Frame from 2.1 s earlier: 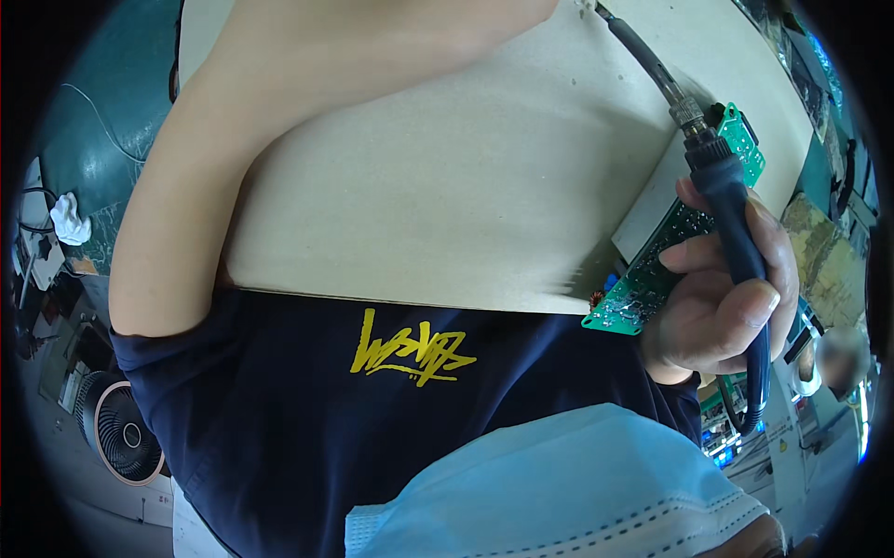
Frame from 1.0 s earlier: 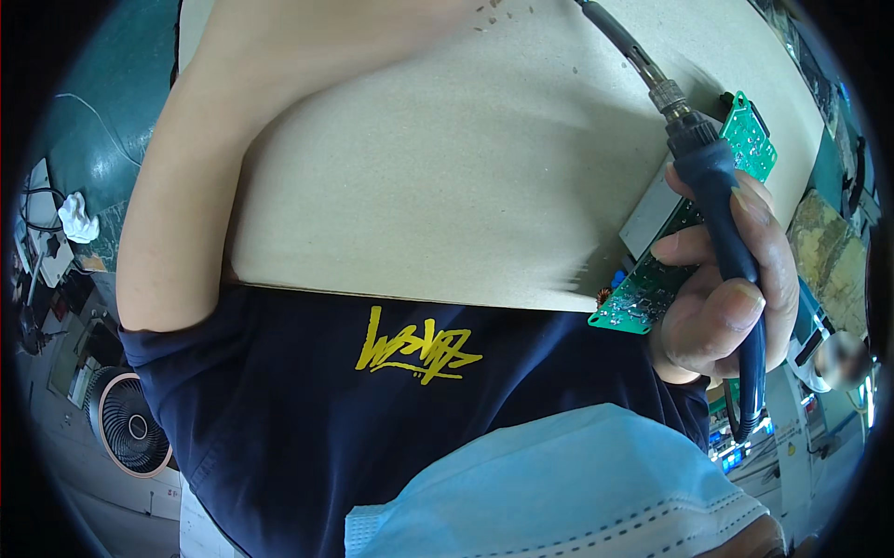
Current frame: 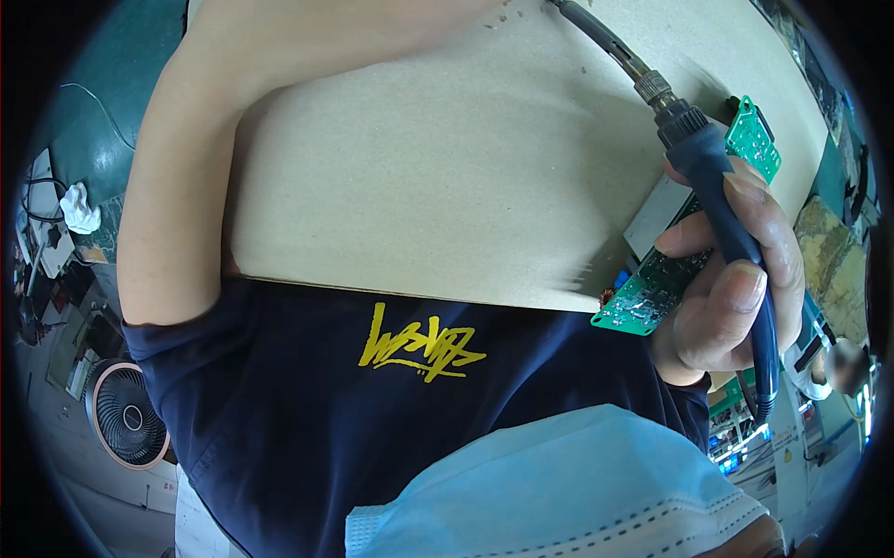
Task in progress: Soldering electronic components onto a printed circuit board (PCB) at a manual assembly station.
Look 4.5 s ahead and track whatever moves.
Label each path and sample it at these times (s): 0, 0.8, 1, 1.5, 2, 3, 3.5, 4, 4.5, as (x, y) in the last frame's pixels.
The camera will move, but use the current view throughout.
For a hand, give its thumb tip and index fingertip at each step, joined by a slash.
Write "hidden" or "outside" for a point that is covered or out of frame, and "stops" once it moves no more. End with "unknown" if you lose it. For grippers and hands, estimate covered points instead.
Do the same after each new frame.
blue-handled soldering iron: (696, 153) (694, 151) (690, 151) (687, 149) (728, 190) (772, 322) (767, 312) stops
thin silver solder wire: (102, 107) (100, 109) (101, 107) (100, 106) (86, 111) (330, 270) (490, 175) (480, 124) (506, 129)
left hand: outside outside outside outside outside (704, 233)/(729, 198) (728, 155)/(742, 157) (719, 155)/(733, 157) (730, 166)/(742, 171)
right hand: (740, 295)/(714, 151) (739, 289)/(708, 149) (734, 293)/(709, 143) (731, 295)/(707, 143) (765, 339)/(747, 188) (772, 387)/(785, 356) (766, 382)/(780, 342) stops

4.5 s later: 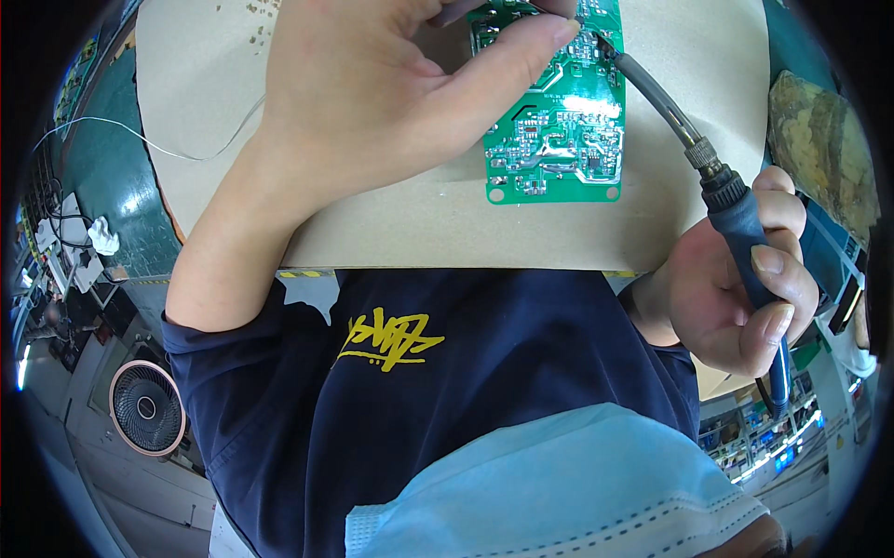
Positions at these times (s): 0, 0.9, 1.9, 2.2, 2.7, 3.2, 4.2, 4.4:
blue-handled soldering iron: (732, 213) (732, 213) (728, 238) (714, 237) (719, 246) (770, 111) (792, 139) (786, 129)
green circuit board: (557, 89) (557, 89) (557, 89) (557, 89) (557, 89) (557, 89) outside hidden
left hand: (536, 24)/(542, 17) (532, 30)/(538, 18) (518, 23)/(522, 12) (521, 25)/(532, 14) (514, 23)/(525, 16) outside (503, 34)/outside unknown
right hand: (770, 334)/(762, 252) (777, 331)/(761, 255) (750, 369)/(749, 285) (738, 385)/(735, 292) (730, 395)/(736, 310) (767, 258)/(776, 116) (731, 200)/(786, 148) (726, 190)/(789, 152)

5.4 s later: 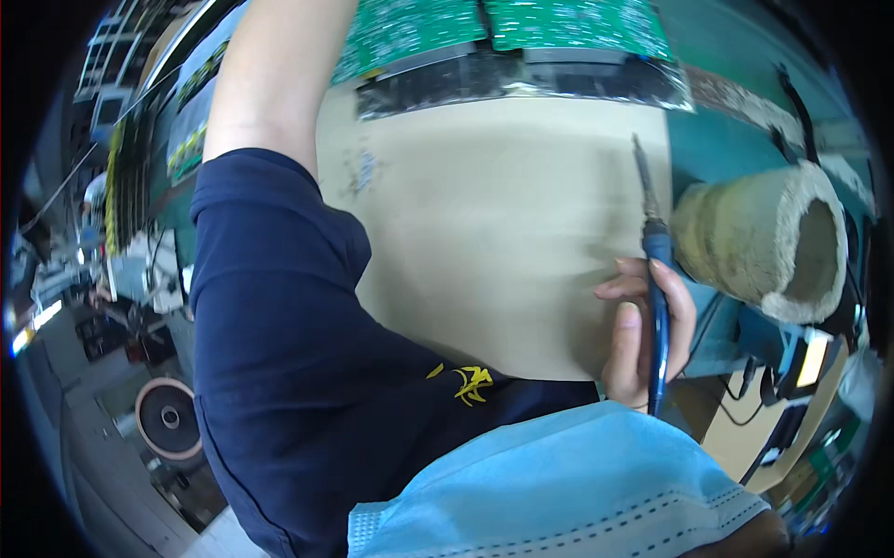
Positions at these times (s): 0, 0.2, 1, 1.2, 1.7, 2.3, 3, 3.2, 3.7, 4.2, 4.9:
blue-handled soldering iron: (657, 247) (635, 253) (647, 239) (641, 239) (529, 233) (578, 312) (663, 297) (516, 209) (450, 213) (452, 221) (431, 227)
green circuit board: hidden hidden hidden (226, 138) (428, 273) (433, 278) stops
thin silver solder wire: (210, 277) (210, 277) (210, 277) (210, 277) (210, 277) (210, 277) (210, 277) (210, 280) (224, 267) stops
left hand: outside outside (242, 75)/(222, 91) (216, 83)/(226, 101) (416, 239)/(450, 276) (412, 288)/(410, 261) (326, 193)/(337, 170) (327, 172)/(324, 176) (346, 183)/(347, 185) (353, 188)/(350, 188) (349, 192)/(346, 194)
right hand: (623, 309)/(653, 262) (632, 317)/(644, 265) (652, 296)/(656, 246) (646, 293)/(650, 245) (504, 316)/(539, 244) (531, 371)/(555, 334) (669, 462)/(701, 283) (564, 262)/(539, 186) (440, 251)/(477, 202) (468, 275)/(461, 222) (434, 270)/(440, 220)

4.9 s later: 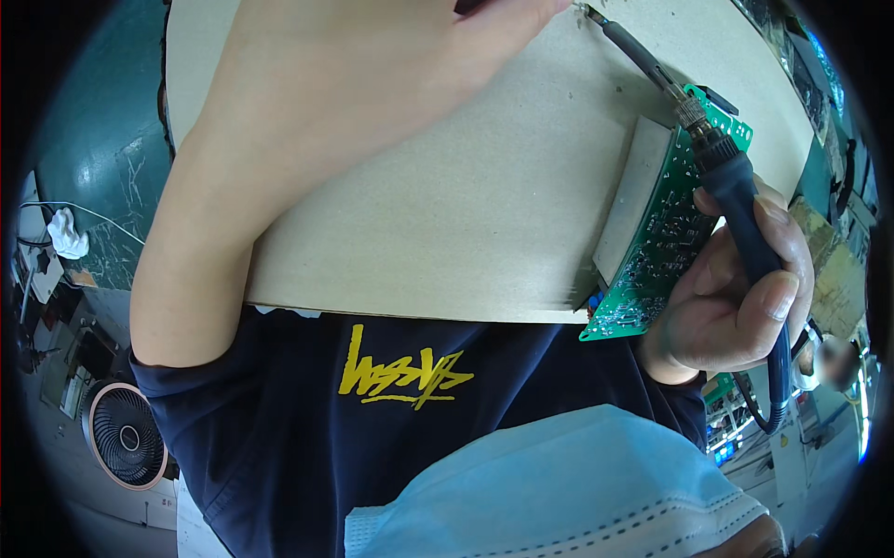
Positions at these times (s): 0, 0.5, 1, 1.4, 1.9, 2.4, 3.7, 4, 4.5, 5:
blue-handled soldering iron: (725, 174) (721, 173) (719, 171) (749, 214) (743, 336) (705, 349) (686, 355) stops
thin silver solder wire: (98, 215) (97, 216) (95, 220) (72, 252) (118, 267) (218, 233) (219, 219) (223, 225) (221, 227) (206, 218)
left hand: outside outside outside outside (662, 107)/(676, 114) (630, 178)/(634, 165) (630, 224)/(651, 229) (633, 220)/(649, 223) (637, 224)/(657, 230) (623, 218)/(644, 219)
right hand: (785, 301)/(746, 180) (780, 297)/(735, 178) (779, 301)/(737, 187) (792, 352)/(780, 232) (739, 417)/(753, 371) (700, 429)/(710, 383) (685, 435)/(689, 389) stops

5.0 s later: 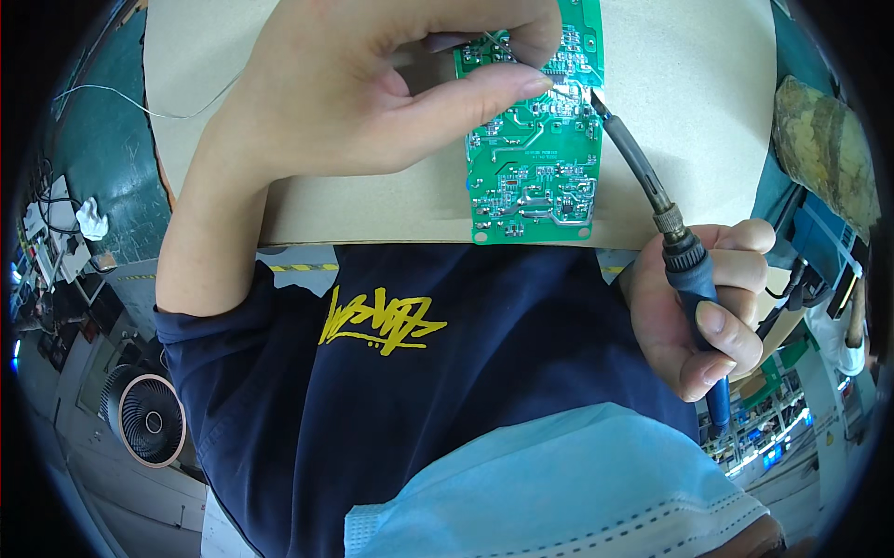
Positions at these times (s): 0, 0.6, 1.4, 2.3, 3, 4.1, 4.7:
blue-handled soldering iron: (689, 272) (677, 268) (676, 285) (649, 289) (684, 93) (738, 120) (730, 108)
thin silver solder wire: (144, 109) (144, 110) (140, 113) (143, 118) (99, 184) hidden hidden
left hand: (511, 79)/(516, 60) (504, 78)/(508, 62) (498, 73)/(499, 62) (495, 80)/(495, 70) outside unknown
right hand: (706, 388)/(701, 316) (700, 386)/(690, 311) (682, 410)/(680, 335) (638, 418)/(640, 340) (585, 173)/(657, 96) (674, 183)/(747, 147) (672, 180)/(731, 133)

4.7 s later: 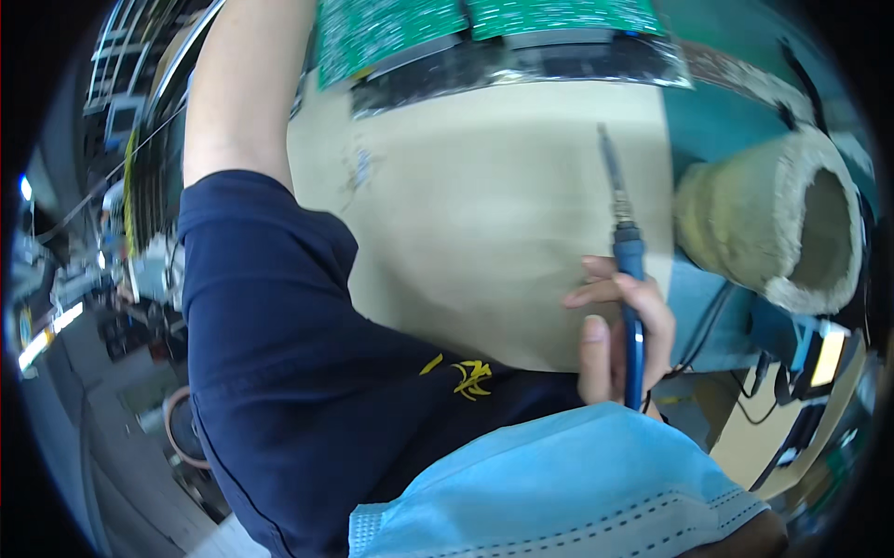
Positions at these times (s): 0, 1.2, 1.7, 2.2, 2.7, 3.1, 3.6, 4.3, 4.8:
blue-handled soldering iron: (629, 251) (635, 226) (595, 281) (495, 271) (472, 188) (410, 197) (423, 210) (419, 209) (405, 207)
green circuit board: hidden hidden (325, 188) (478, 250) (477, 259) stops
thin silver solder wire: hidden (198, 360) (198, 360) (198, 360) (199, 314) (223, 226) (241, 214) stops
left hand: outside (282, 5)/(274, 23) (283, 199)/(330, 209) (468, 292)/(467, 277) (328, 152)/(334, 153) (346, 167)/(338, 169) (348, 173)/(340, 171) stops
right hand: (592, 318)/(614, 276) (611, 286)/(634, 236) (587, 325)/(592, 289) (513, 324)/(498, 267) (491, 188)/(467, 145) (403, 237)/(430, 189) (411, 253)/(437, 207) (405, 244)/(435, 205) (390, 238)/(420, 201)

